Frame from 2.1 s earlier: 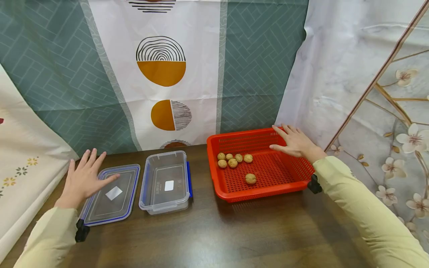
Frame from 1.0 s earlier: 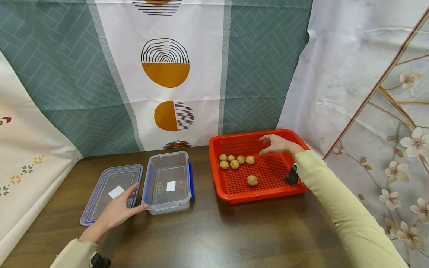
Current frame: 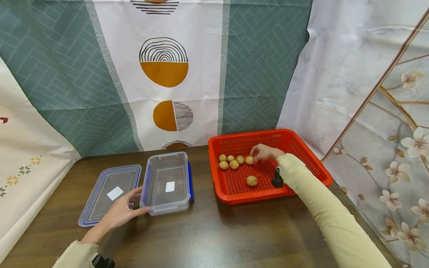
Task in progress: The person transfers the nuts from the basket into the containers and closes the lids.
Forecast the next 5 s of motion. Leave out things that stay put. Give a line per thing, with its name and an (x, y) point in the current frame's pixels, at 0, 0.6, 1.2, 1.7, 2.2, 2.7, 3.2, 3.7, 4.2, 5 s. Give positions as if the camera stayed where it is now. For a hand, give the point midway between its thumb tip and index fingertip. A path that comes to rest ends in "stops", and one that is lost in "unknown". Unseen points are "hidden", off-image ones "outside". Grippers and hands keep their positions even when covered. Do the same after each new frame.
walnut: (249, 160) (249, 158) (238, 148) (202, 161) (169, 184) (159, 194) (157, 200) stops
right hand: (249, 161) (248, 158) (237, 149) (201, 163) (167, 186) (157, 196) (156, 201) (156, 198) (188, 161) (236, 152)

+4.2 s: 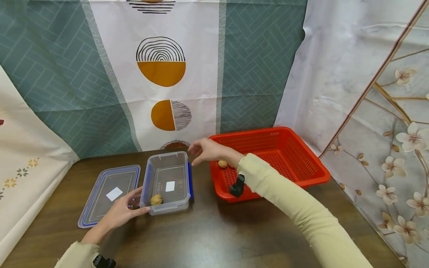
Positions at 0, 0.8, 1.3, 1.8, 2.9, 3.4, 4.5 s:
walnut: (238, 158) (238, 158) (239, 158) (241, 154) (209, 142) (173, 164) (160, 185)
right hand: (186, 160) (235, 151) (237, 157) (240, 153) (207, 143) (172, 165) (157, 187)

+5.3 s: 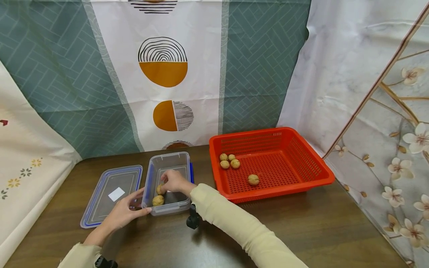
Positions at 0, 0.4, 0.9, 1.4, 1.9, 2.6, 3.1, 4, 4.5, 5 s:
walnut: (235, 164) (235, 164) (235, 164) (235, 164) (235, 163) (236, 161) (232, 146) (168, 167) (161, 178) (159, 182)
right hand: (158, 186) (166, 159) (216, 144) (233, 158) (234, 163) (235, 161) (232, 146) (167, 167) (161, 177) (159, 181)

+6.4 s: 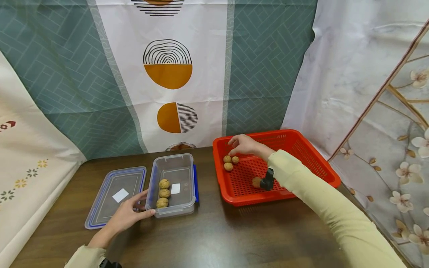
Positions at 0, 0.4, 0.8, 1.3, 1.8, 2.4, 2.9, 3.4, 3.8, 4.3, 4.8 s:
walnut: (257, 182) (257, 182) (257, 182) (257, 182) (255, 180) (244, 157) (212, 153) (180, 180) (176, 197) (173, 200) (172, 202)
right hand: (227, 150) (247, 167) (256, 176) (254, 180) (253, 179) (242, 155) (211, 151) (178, 178) (175, 196) (171, 200) (172, 203)

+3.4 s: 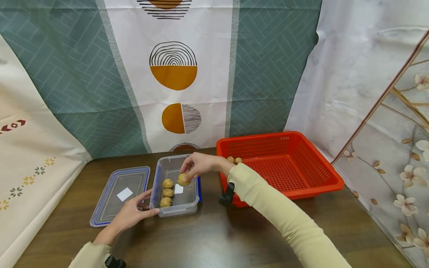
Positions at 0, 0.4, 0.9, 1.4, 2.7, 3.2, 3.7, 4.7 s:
walnut: (184, 179) (180, 196) (177, 199) stops
right hand: (182, 178) (178, 196) (175, 199) (175, 203) (237, 152) (238, 161) (236, 162) (235, 155)

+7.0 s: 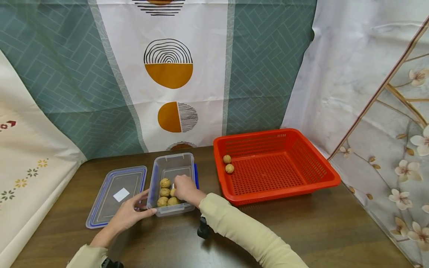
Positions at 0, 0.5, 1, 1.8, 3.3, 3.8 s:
walnut: (229, 168) (229, 168) (229, 168) (229, 168) (208, 152) (179, 170)
right hand: (175, 192) (173, 192) (190, 160) (228, 160) (206, 152) (178, 170)

